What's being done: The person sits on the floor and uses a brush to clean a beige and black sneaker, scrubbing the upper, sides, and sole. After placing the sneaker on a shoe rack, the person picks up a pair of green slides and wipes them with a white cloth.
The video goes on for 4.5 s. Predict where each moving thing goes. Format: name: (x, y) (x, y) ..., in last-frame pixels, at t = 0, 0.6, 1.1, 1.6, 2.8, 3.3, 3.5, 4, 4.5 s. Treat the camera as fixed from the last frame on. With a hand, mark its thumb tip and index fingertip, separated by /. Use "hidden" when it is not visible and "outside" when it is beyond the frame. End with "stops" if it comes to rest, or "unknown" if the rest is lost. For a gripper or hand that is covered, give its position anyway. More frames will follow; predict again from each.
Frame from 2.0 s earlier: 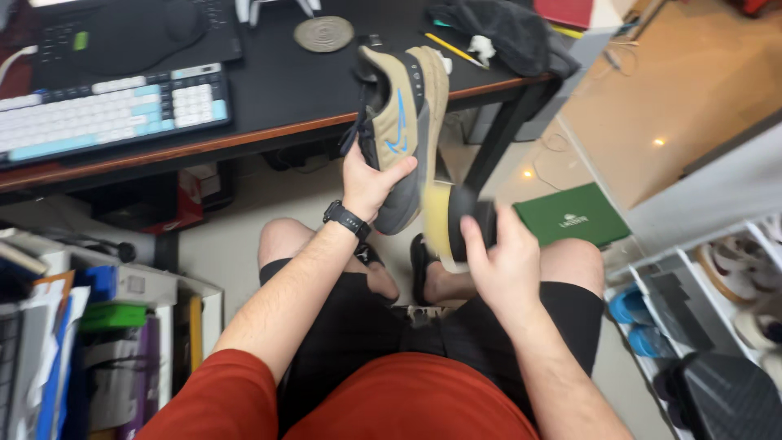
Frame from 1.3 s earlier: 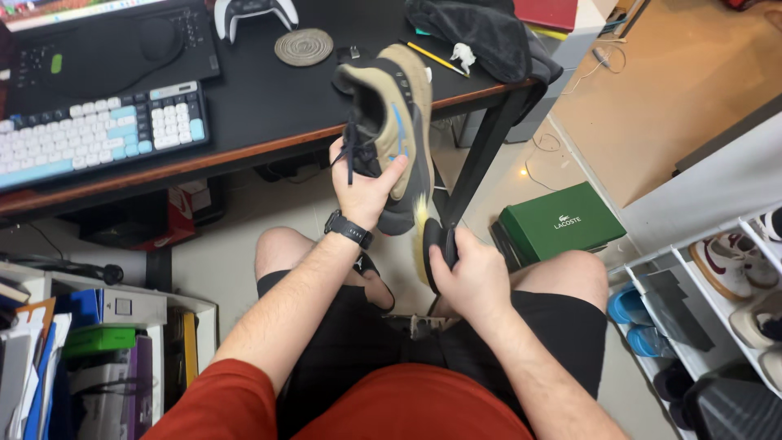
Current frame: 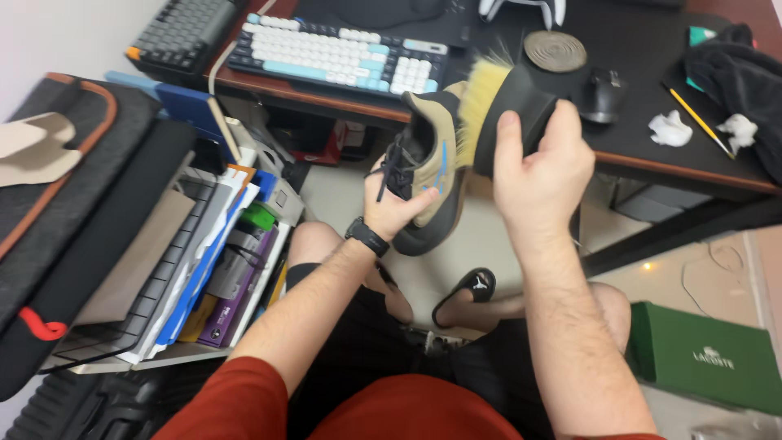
beige and black sneaker: (431, 169) (431, 172) (437, 180) (429, 193) (468, 220) (445, 253) (449, 240) (451, 203) (471, 237)
black brush with yellow bristles: (503, 112) (528, 92) (533, 106) (495, 162) (479, 155) (450, 163) (474, 142) (505, 242) (546, 166)
left hand: (432, 191)/(417, 155) (426, 194)/(418, 159) (426, 202)/(429, 170) (438, 204)/(440, 174) (477, 232)/(455, 191) (478, 241)/(475, 216) (467, 225)/(464, 198) (451, 199)/(450, 178) (466, 204)/(469, 181)
right hand: (507, 132)/(524, 137) (539, 110)/(559, 114) (537, 123)/(560, 129) (543, 141)/(562, 144) (520, 159)/(517, 137) (486, 157)/(490, 139) (511, 131)/(527, 131) (522, 230)/(545, 228) (587, 179)/(556, 161)

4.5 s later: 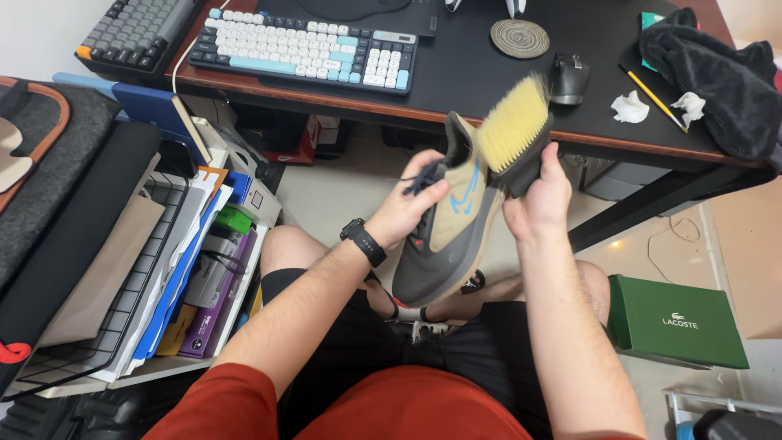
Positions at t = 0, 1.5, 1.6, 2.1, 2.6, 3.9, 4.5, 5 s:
beige and black sneaker: (452, 214) (461, 175) (454, 171) (492, 174) (467, 170) (482, 167) (489, 178) (483, 156)
black brush with yellow bristles: (519, 137) (524, 204) (500, 197) (443, 194) (491, 191) (522, 189) (491, 273) (551, 223)
left hand: (445, 181)/(446, 158) (460, 190)/(446, 193) (465, 206)/(458, 206) (478, 222)/(477, 206) (469, 207)/(469, 204) (473, 178)/(460, 191) (459, 170)/(461, 184) (486, 199)/(485, 196)
right hand: (560, 146)/(529, 130) (538, 215)/(561, 193) (529, 208)/(550, 187) (462, 214)/(476, 184) (497, 210)/(516, 187) (523, 219)/(548, 202) (499, 249)/(518, 239) (555, 238)/(587, 223)

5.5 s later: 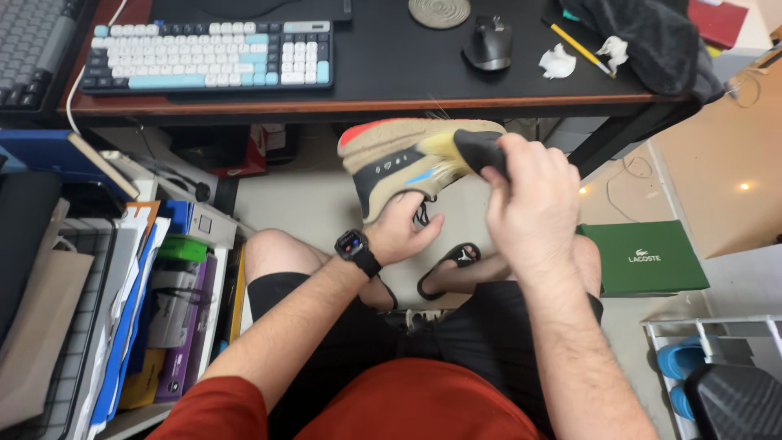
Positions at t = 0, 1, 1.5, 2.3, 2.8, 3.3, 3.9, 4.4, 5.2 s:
beige and black sneaker: (413, 159) (424, 163) (416, 159) (408, 160) (389, 159) (382, 157) (402, 152) (400, 149) (392, 142)
black brush with yellow bristles: (467, 150) (519, 144) (544, 138) (484, 152) (423, 145) (418, 151) (483, 120) (484, 121) (551, 177)
left hand: (437, 220)/(433, 199) (443, 232)/(436, 196) (439, 226)/(433, 186) (406, 179)/(409, 176) (410, 179)/(414, 172) (417, 186)/(416, 193) (401, 177)/(404, 172) (392, 172)/(397, 168) (383, 158)/(383, 176)
right hand: (482, 166)/(489, 138) (552, 162)/(537, 139) (559, 154)/(554, 136) (520, 173)/(523, 145) (466, 168)/(463, 147) (456, 165)/(446, 144) (512, 155)/(522, 125) (515, 155)/(520, 125) (555, 183)/(567, 154)

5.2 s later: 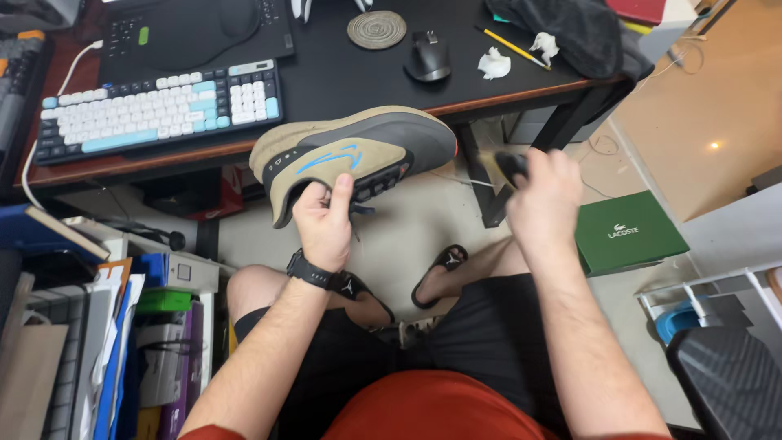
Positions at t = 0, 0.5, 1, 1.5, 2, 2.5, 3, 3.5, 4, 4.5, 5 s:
beige and black sneaker: (352, 159) (359, 154) (432, 191) (426, 192) (437, 216) (413, 182) (407, 161) (407, 158) (412, 154) (409, 152) (403, 160)
black brush with yellow bristles: (507, 169) (515, 176) (544, 106) (522, 105) (525, 121) (509, 148) (458, 148) (432, 177) (429, 204) (438, 194) (465, 140)
left hand: (346, 176)/(348, 193) (329, 168)/(333, 192) (402, 212)/(411, 193) (405, 206)/(366, 184) (415, 231)/(393, 170) (397, 206)/(383, 169) (392, 196)/(374, 161) (386, 196)/(365, 157) (393, 198)/(374, 159) (388, 203)/(367, 162) (385, 201)/(364, 157)
right hand: (513, 173)/(517, 145) (525, 173)/(542, 153) (567, 131)/(528, 115) (557, 130)/(538, 111) (561, 141)/(542, 127) (530, 149)/(555, 140) (476, 134)/(495, 127) (447, 156)/(464, 150) (443, 186)/(461, 176) (450, 187)/(466, 177) (492, 125)/(510, 119)

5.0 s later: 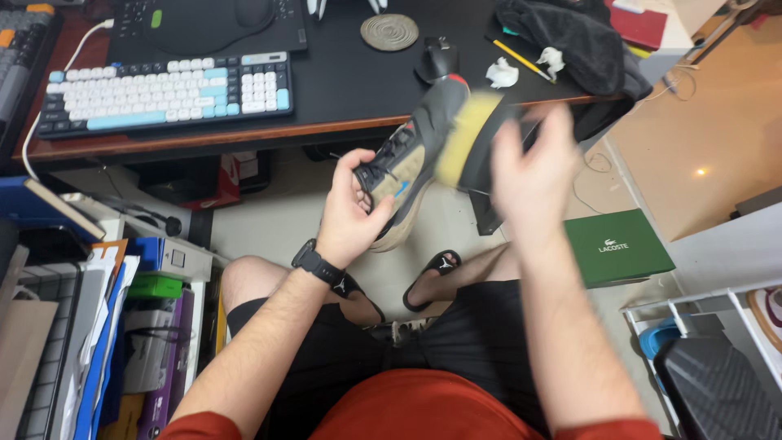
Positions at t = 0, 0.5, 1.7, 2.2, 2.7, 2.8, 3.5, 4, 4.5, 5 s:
beige and black sneaker: (413, 159) (424, 168) (414, 155) (385, 130) (406, 132) (421, 147) (423, 157) (420, 160) (440, 196) (413, 208)
black brush with yellow bristles: (477, 143) (559, 78) (431, 214) (411, 224) (436, 175) (478, 121) (519, 94) (472, 160) (541, 140) (508, 174)
left hand: (392, 198)/(374, 153) (395, 199)/(382, 157) (391, 185)/(375, 151) (372, 169)/(346, 144) (389, 181)/(368, 147) (399, 189)/(379, 153) (402, 196)/(386, 161) (399, 197)/(384, 159) (403, 220)/(404, 164) (402, 197)/(375, 181)
right hand: (504, 130)/(522, 125) (578, 87)/(606, 73) (448, 208)/(464, 204) (421, 222)/(438, 217) (449, 166)/(468, 165) (500, 104)/(515, 102) (551, 85)/(568, 83) (493, 146)/(512, 146) (580, 153)/(559, 134) (536, 192)/(544, 183)

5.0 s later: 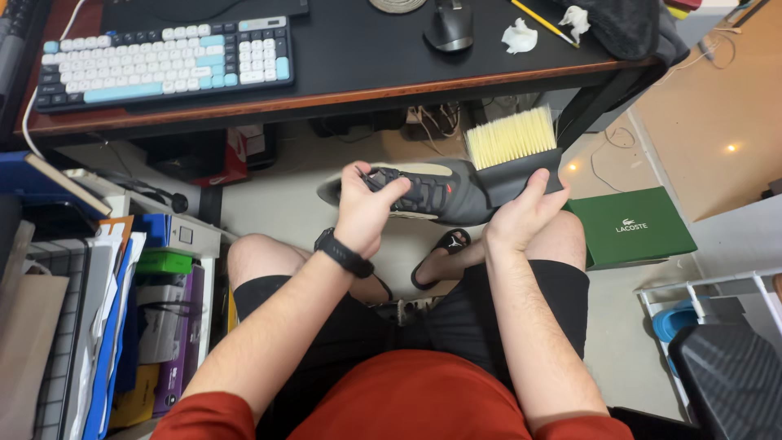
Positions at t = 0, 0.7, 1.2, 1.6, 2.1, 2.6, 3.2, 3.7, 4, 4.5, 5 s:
beige and black sneaker: (415, 192) (386, 229) (364, 186) (356, 170) (347, 162) (342, 160) (350, 162) (354, 163) (348, 167) (362, 167) (347, 156)
black brush with yellow bristles: (516, 156) (455, 205) (466, 210) (474, 200) (451, 169) (438, 178) (416, 197) (408, 213) (385, 218) (388, 260) (417, 218)
left hand: (403, 179)/(376, 163) (383, 205)/(371, 185) (375, 192)/(356, 167) (364, 176)/(343, 151) (370, 189)/(348, 159) (353, 177)/(322, 148) (348, 167)/(316, 142) (346, 166)/(318, 144) (330, 164)/(324, 146) (285, 172)/(321, 141) (349, 172)/(312, 137)
right hand: (544, 175)/(553, 166) (478, 211)/(469, 212) (467, 206)/(485, 199) (472, 186)/(492, 176) (464, 172)/(466, 151) (449, 182)/(458, 158) (425, 192)/(438, 177) (415, 204)/(429, 191) (390, 218)/(402, 201) (383, 235)/(395, 220) (421, 210)/(432, 194)

